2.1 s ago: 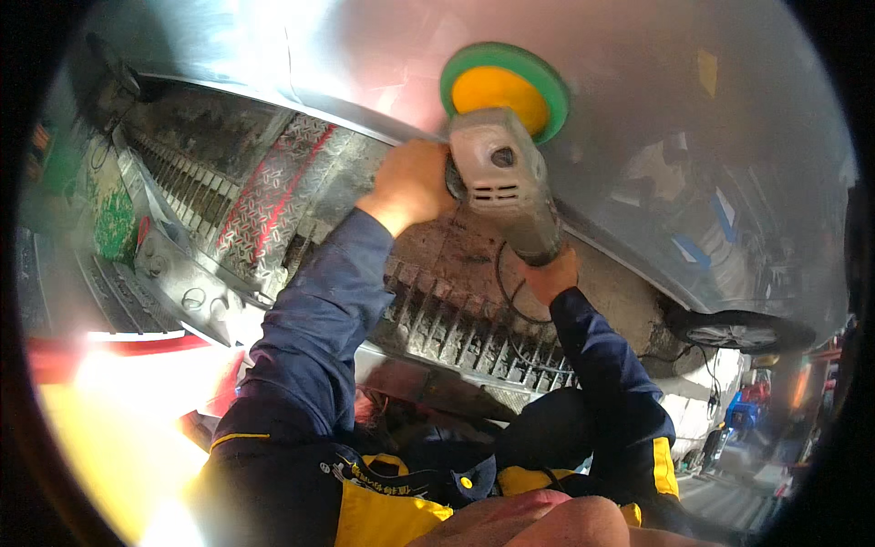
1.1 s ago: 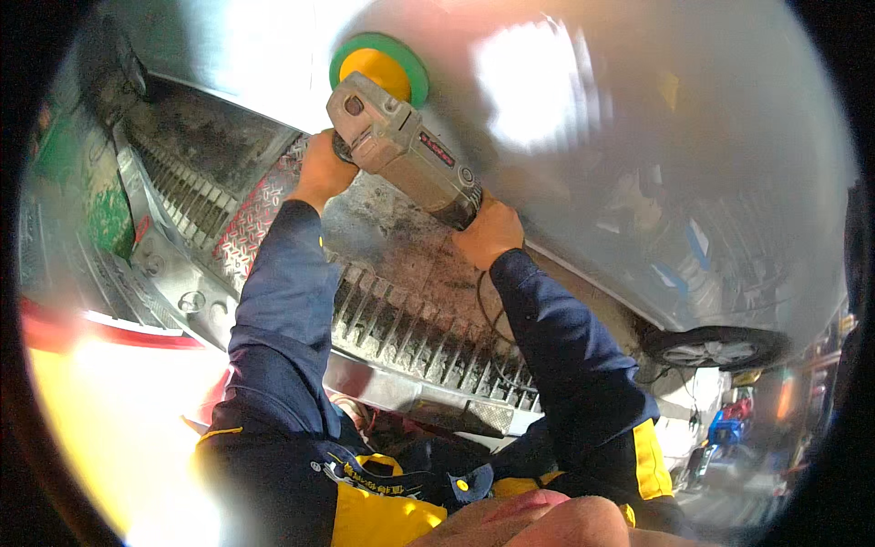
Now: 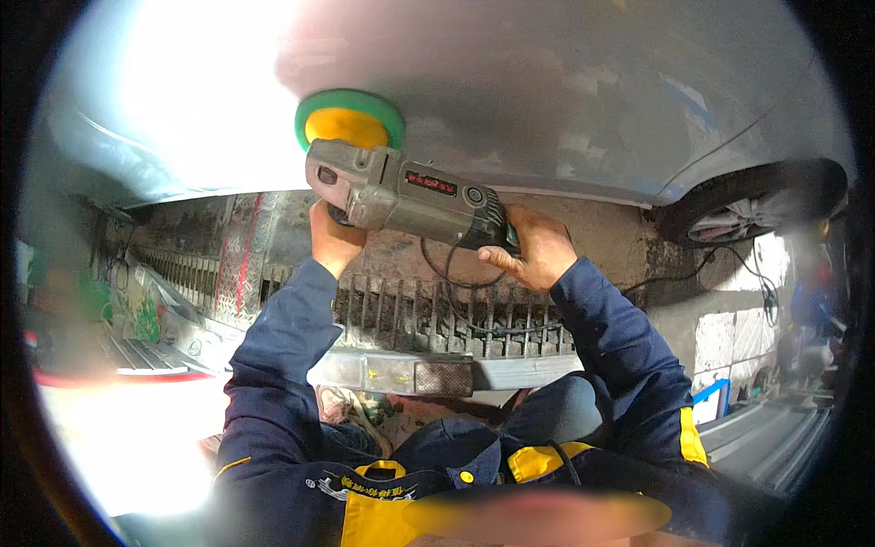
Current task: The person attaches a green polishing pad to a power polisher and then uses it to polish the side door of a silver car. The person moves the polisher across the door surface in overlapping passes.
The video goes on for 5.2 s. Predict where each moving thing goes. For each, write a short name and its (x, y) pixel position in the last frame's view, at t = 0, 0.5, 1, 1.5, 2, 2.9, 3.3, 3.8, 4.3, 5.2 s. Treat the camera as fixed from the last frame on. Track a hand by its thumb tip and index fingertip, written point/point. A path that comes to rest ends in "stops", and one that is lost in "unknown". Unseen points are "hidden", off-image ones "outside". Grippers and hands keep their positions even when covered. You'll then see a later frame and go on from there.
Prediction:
power polisher with green pad: (394, 191) (499, 174) (628, 172) (526, 145) (404, 126) (233, 148) (249, 138) (346, 122) (477, 117) (622, 142)
left hand: (370, 206)/(362, 193) (487, 195)/(483, 163) (594, 195)/(595, 171) (494, 177)/(480, 152) (347, 157)/(340, 146) (222, 168)/(210, 168) (236, 154)/(230, 153) (326, 146)/(319, 138) (451, 141)/(444, 121) (617, 178)/(609, 141)
right hand: (480, 252)/(505, 215) (572, 230)/(580, 207) (621, 224)/(628, 204) (552, 211)/(565, 188) (456, 193)/(472, 157) (289, 175)/(295, 146) (312, 170)/(322, 137) (448, 173)/(460, 134) (571, 184)/(580, 151) (614, 216)/(629, 191)

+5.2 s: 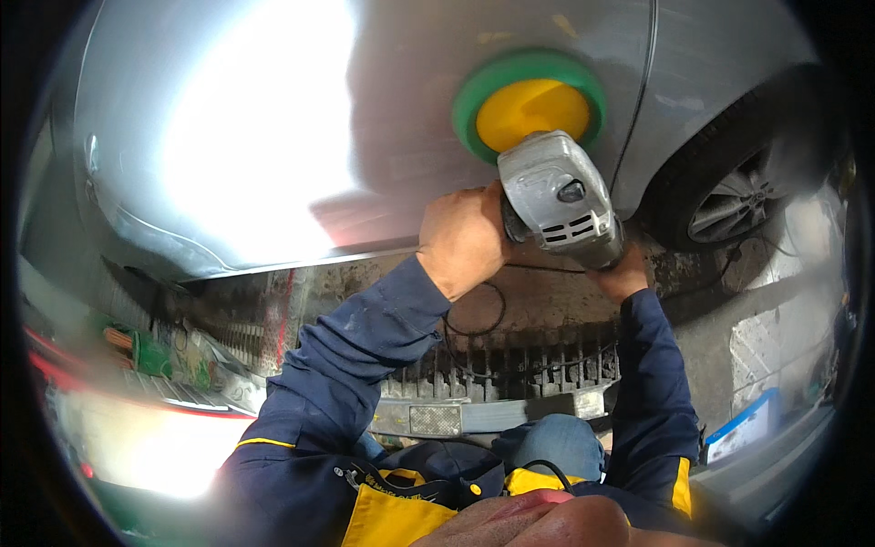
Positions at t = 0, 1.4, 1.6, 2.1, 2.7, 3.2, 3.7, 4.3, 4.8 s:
power polisher with green pad: (556, 189) (240, 227) (239, 227) (248, 204) (310, 195) (439, 194) (603, 162) (373, 153) (240, 197)
left hand: (525, 235)/(507, 199) (233, 242)/(227, 238) (234, 241)/(227, 241) (238, 221)/(231, 222) (290, 217)/(284, 210) (401, 227)/(386, 196) (496, 202)/(498, 175) (297, 198)/(293, 191) (221, 228)/(217, 221)
right hand: (584, 266)/(601, 234) (277, 246)/(280, 219) (274, 243)/(274, 221) (294, 233)/(297, 208) (411, 240)/(414, 203) (534, 266)/(554, 214) (571, 272)/(600, 235) (428, 245)/(445, 219) (299, 248)/(305, 220)

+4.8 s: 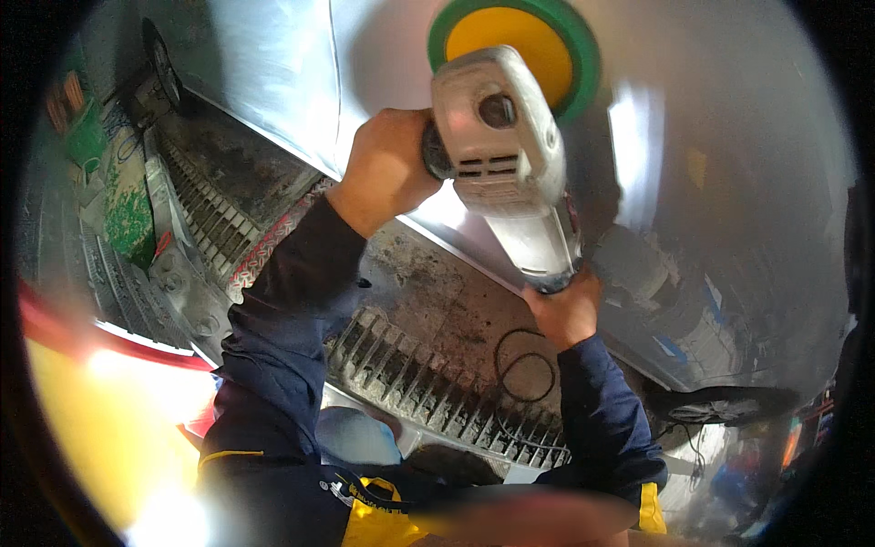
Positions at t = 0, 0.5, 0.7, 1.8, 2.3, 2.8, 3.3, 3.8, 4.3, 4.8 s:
power polisher with green pad: (509, 148) (377, 154) (399, 163) (700, 308) (752, 373) (695, 257) (435, 126) (390, 165) (543, 175) (734, 315)
left hand: (448, 157)/(443, 137) (351, 168)/(339, 160) (371, 175)/(356, 166) (687, 325)/(693, 314) (746, 372)/(749, 367) (670, 255)/(671, 244) (394, 138)/(377, 122) (370, 176)/(359, 169) (498, 176)/(474, 162) (712, 315)/(716, 298)
right hand: (526, 284)/(550, 256) (450, 250)/(472, 222) (467, 262)/(494, 229) (657, 390)/(676, 375) (676, 414)/(682, 405) (627, 349)/(634, 340) (487, 254)/(502, 230) (472, 261)/(485, 238) (576, 311)/(591, 282) (676, 399)/(687, 381)

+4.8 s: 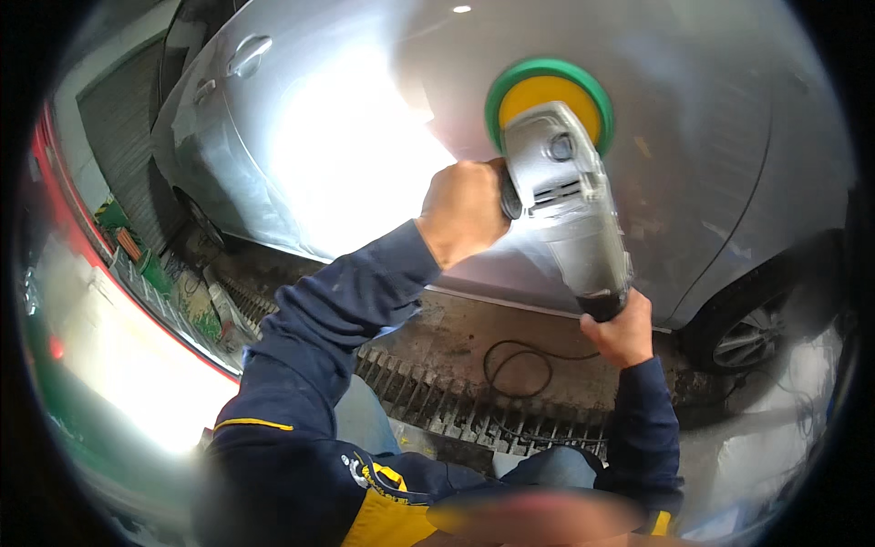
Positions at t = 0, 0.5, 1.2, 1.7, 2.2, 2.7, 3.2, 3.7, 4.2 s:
power polisher with green pad: (567, 194) (642, 160) (331, 165) (304, 199) (376, 149) (718, 143) (446, 75) (354, 116) (707, 126)
left hand: (496, 207)/(495, 192) (567, 146)/(566, 143) (307, 178)/(305, 171) (299, 211)/(294, 213) (340, 162)/(336, 157) (646, 111)/(645, 105) (372, 100)/(372, 83) (302, 132)/(298, 125) (580, 31)/(572, 29)
right hand: (590, 313)/(598, 290) (601, 297)/(610, 293) (376, 237)/(380, 224) (347, 232)/(357, 218) (446, 244)/(461, 223) (664, 299)/(675, 283) (474, 230)/(485, 218) (431, 209)/(459, 179) (744, 295)/(737, 266)

